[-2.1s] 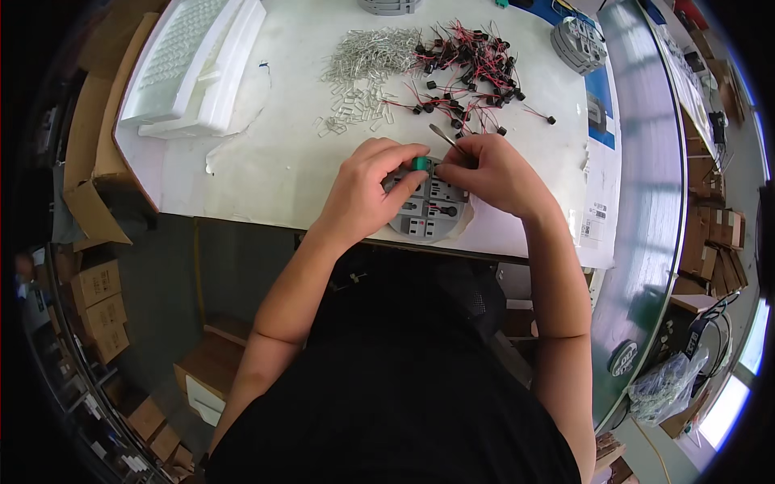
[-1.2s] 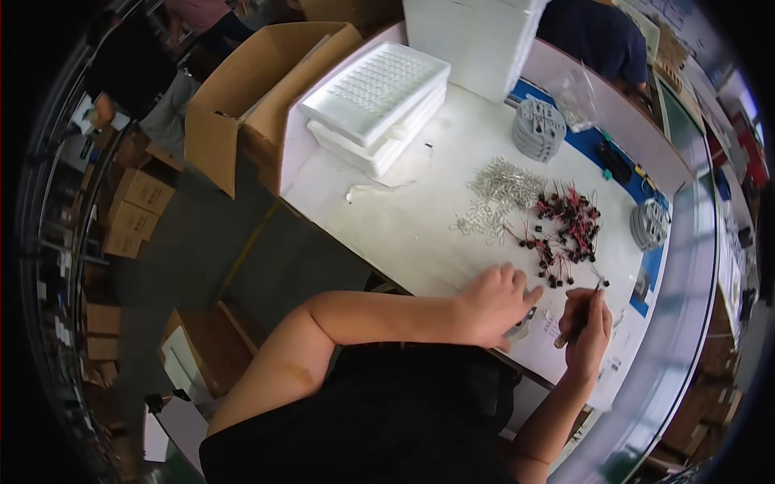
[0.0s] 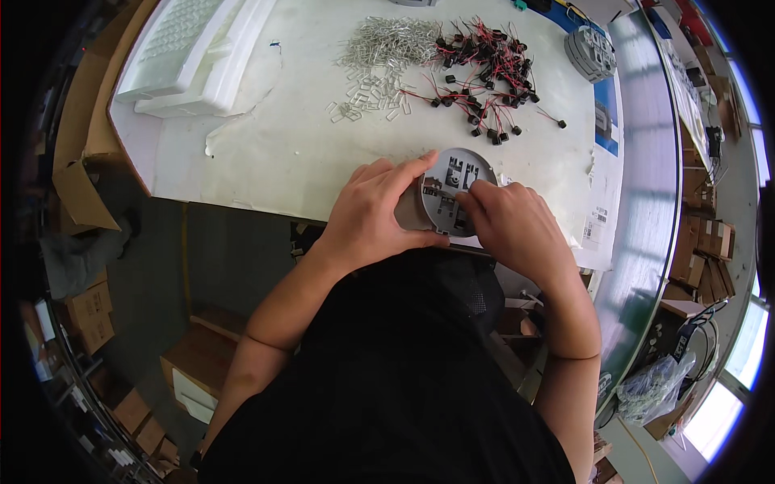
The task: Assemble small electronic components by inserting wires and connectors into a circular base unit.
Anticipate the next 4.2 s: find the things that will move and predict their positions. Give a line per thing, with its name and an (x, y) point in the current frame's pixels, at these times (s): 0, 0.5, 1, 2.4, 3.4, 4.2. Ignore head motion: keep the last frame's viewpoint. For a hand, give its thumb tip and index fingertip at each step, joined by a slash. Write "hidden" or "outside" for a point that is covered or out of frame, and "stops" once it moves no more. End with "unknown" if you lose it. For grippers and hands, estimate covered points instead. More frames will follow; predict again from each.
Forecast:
gray circular base unit: (459, 191) (454, 190) (453, 190) (447, 191) (655, 228) (643, 311)
gray circular base unit: (593, 50) (593, 50) (593, 50) (593, 50) (593, 50) (468, 155)
small green block: hidden hidden hidden hidden (389, 163) (391, 126)
left hand: (440, 240)/(435, 152) (439, 239)/(436, 155) (441, 241)/(437, 155) (442, 237)/(437, 152) (391, 166)/(404, 151) (432, 198)/(413, 124)
right hand: (462, 199)/(483, 213) (458, 201)/(474, 212) (453, 196)/(465, 205) (461, 203)/(474, 212) (672, 219)/(674, 227) (503, 160)/(512, 165)

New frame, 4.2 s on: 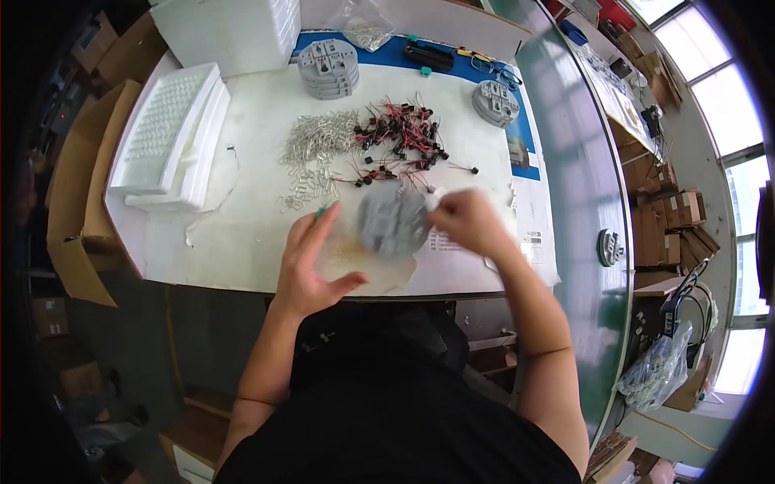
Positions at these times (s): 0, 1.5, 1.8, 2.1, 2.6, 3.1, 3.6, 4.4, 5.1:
gray circular base unit: (395, 220) (365, 247) (365, 247) (365, 247) (365, 247) (365, 247) (374, 245) (378, 247) (372, 250)
small green block: (321, 212) hidden hidden hidden (368, 268) hidden hidden (362, 208) (322, 235)
slim metal hand tool: hidden (450, 254) (451, 269) (441, 287) (454, 270) (454, 301) (406, 253) (457, 240) (333, 174)
black buzzer with red wire: hidden (403, 263) (399, 268) (395, 272) (404, 274) (406, 288) (405, 255) (402, 253) hidden
left hand: (364, 263)/(337, 208) (386, 273)/(383, 268) (380, 274)/(376, 270) (379, 277)/(378, 274) (383, 280)/(380, 276) (394, 295)/(390, 293) (379, 261)/(373, 254) (386, 253)/(374, 213) (333, 247)/(335, 240)
right hand: (427, 217)/(437, 219) (400, 273)/(401, 254) (398, 277)/(401, 255) (396, 274)/(396, 262) (404, 283)/(404, 267) (406, 292)/(409, 279) (418, 254)/(411, 249) (445, 222)/(428, 255) (344, 193)/(347, 187)

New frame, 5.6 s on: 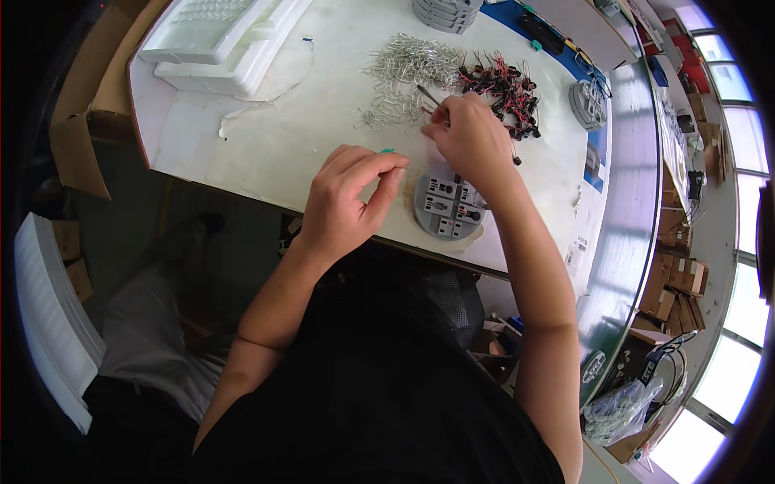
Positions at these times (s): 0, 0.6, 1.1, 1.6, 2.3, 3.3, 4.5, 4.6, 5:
small green block: (387, 152) (427, 174) (440, 181) (438, 178) (462, 173) hidden hidden hidden hidden
slim metal hand tool: (431, 98) (503, 138) (483, 143) (487, 152) (490, 148) (463, 205) (440, 202) stops
left hand: (396, 171)/(401, 162) (426, 187)/(428, 163) (436, 194)/(444, 170) (435, 189)/(444, 167) (460, 185)/(464, 164) (441, 240)/(447, 160) (449, 245)/(442, 155) stops
right hand: (435, 129)/(441, 124) (481, 166)/(486, 159) (469, 172)/(479, 162) (464, 170)/(473, 181) (484, 152)/(469, 177) (477, 206)/(485, 222) (452, 204)/(466, 225) stops

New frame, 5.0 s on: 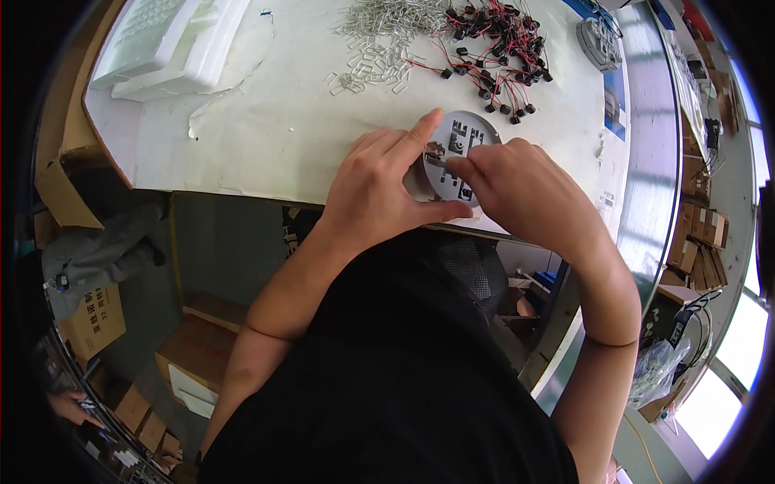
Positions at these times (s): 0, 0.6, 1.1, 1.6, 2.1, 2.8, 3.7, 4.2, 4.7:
gray circular base unit: (461, 157) (462, 159) (461, 161) (462, 163) (670, 159) (664, 234) stops
gray circular base unit: (602, 42) (602, 42) (602, 42) (602, 42) (602, 42) (600, 38) (443, 167) (444, 164) (451, 164)
short stack of gray bases: hidden hidden hidden hidden (581, 46) (583, 42) (589, 134) stops
slim metal hand tool: (441, 163) (442, 160) (458, 166) hidden hidden hidden (474, 178) (384, 70) (533, 77)
left hand: (462, 211)/(438, 109) (458, 212)/(440, 110) (412, 163)/(427, 118) (410, 163)/(425, 124) (385, 145)/(401, 131) (387, 145)/(388, 134) (421, 176)/(406, 118) (422, 200)/(415, 122) (448, 212)/(456, 128)
right hand: (456, 165)/(480, 184) (456, 164)/(472, 180) (469, 170)/(483, 190) (456, 178)/(473, 181) (662, 163)/(670, 168) (566, 42)/(608, 52) (469, 205)/(469, 141) (402, 90)/(404, 82) (486, 104)/(488, 101)

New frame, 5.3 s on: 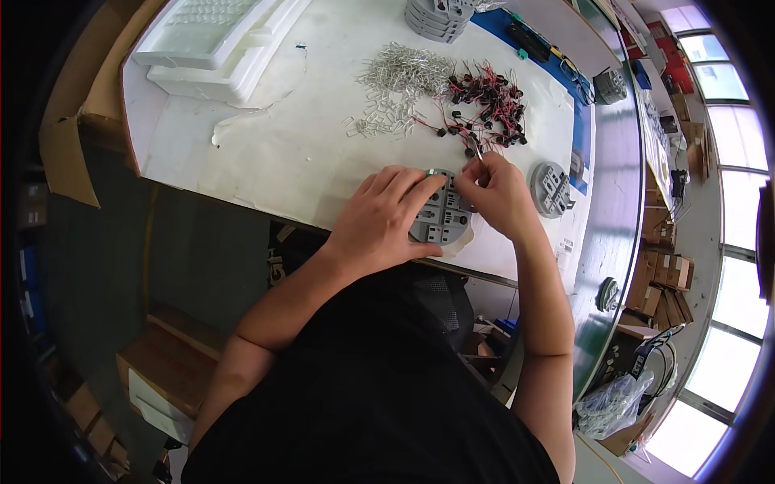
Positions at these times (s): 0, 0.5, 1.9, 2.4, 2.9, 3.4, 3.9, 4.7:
gray circular base unit: (438, 208) (435, 208) (449, 223) (449, 223) (439, 206) (433, 207) (435, 209) (446, 209)
small green block: (431, 173) hidden hidden (454, 184) stops
slim metal hand tool: (480, 156) (479, 160) (528, 224) (519, 225) (459, 217) (461, 214) (442, 232) (525, 239)
black buzzer with red wire: hidden hidden (491, 209) (469, 218) (456, 222) (449, 222) hidden hidden
left hand: (431, 248)/(441, 179) (426, 242)/(439, 175) (483, 220)/(481, 196) (461, 218)/(453, 216) (429, 219)/(426, 213) (432, 219)/(432, 205) (434, 239)/(442, 191) (440, 237)/(458, 166)
right hand: (457, 180)/(467, 184) (454, 178)/(460, 184) (483, 216)/(493, 198) (462, 228)/(471, 209) (467, 228)/(465, 216) (458, 231)/(458, 223) (456, 235)/(454, 224) (535, 220)/(483, 227)

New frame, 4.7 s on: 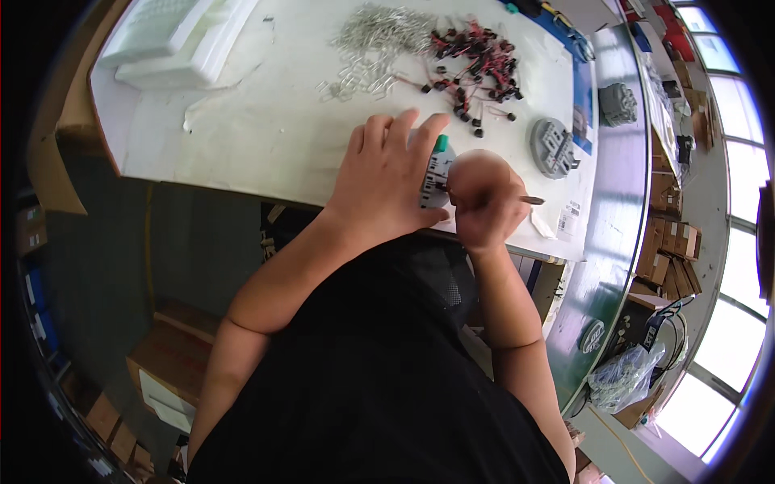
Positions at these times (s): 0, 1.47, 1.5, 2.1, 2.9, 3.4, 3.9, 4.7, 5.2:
gray circular base unit: (432, 172) (427, 169) (427, 169) (428, 162) (426, 164) (424, 165) (641, 204) (627, 262) (627, 262)
tall stack of gray bases: (616, 104) (616, 104) (616, 104) (616, 104) (616, 104) (616, 104) (616, 104) (690, 193) (613, 92)
small green block: (441, 143) hidden hidden hidden hidden hidden (367, 148) hidden hidden
slim metal hand tool: (523, 198) (413, 173) (413, 173) (405, 167) (413, 166) hidden hidden hidden hidden
right hand: (533, 176)/(474, 188) (426, 176)/(449, 195) (426, 177)/(447, 194) (419, 174)/(444, 191) (428, 170)/(448, 189) (420, 183)/(437, 185) (642, 217)/(656, 219) (598, 163)/(632, 161) (554, 100)/(580, 75)

